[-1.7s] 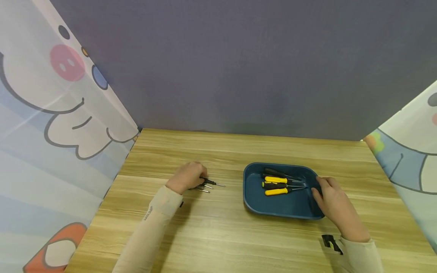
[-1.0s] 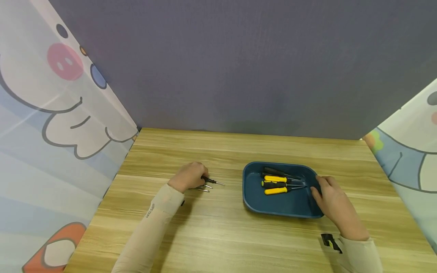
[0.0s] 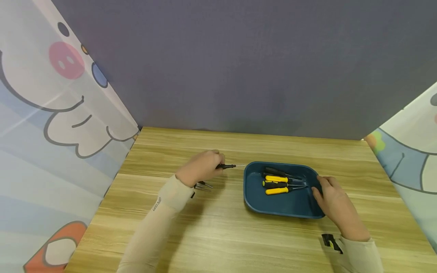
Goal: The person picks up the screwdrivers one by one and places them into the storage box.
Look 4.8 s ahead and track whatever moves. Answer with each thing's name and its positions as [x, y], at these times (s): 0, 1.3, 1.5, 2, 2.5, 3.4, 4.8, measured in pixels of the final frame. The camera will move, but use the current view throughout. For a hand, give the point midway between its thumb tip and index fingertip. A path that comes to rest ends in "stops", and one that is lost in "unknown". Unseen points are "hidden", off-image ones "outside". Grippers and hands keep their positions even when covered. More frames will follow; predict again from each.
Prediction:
small black screwdriver: [228, 166] [288, 175] [287, 176] hidden hidden hidden hidden
long black screwdriver: [198, 189] [198, 189] [198, 189] [198, 189] [198, 189] [198, 189] [189, 187]
left hand: [222, 171] [283, 179] [283, 180] [283, 179] [271, 179] [225, 187] [180, 189]

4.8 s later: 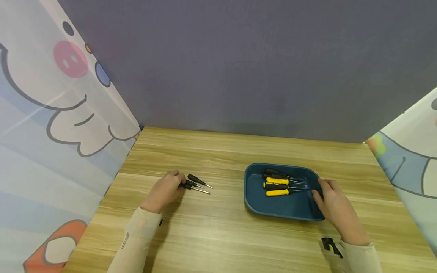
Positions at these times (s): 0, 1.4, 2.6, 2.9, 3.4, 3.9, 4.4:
long black screwdriver: [189, 187] [208, 178] [286, 185] [289, 186] [290, 189] [284, 194] [284, 194]
left hand: [180, 189] [195, 183] [281, 189] [289, 191] [288, 191] [289, 190] [262, 182]

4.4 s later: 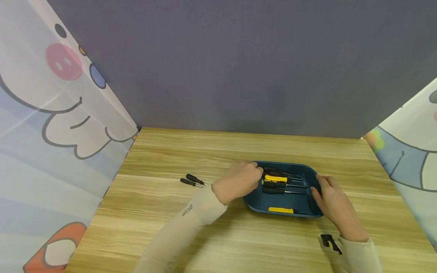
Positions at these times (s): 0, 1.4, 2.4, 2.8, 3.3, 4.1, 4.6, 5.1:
small black screwdriver: [191, 183] [191, 183] [191, 183] [192, 181] [214, 176] [278, 177] [287, 181] [286, 185]
left hand: [259, 181] [189, 183] [184, 184] [185, 182] [208, 183] [273, 181] [285, 185] [287, 186]

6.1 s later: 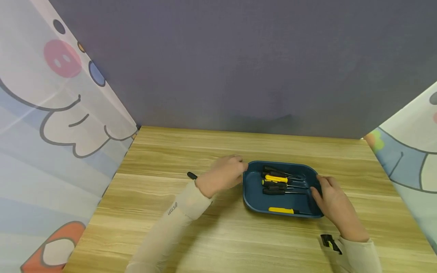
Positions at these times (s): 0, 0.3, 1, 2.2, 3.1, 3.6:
short black screwdriver: [193, 176] [195, 177] [199, 180] [214, 172] [282, 174] [289, 181]
left hand: [243, 177] [220, 175] [196, 183] [208, 178] [275, 179] [287, 184]

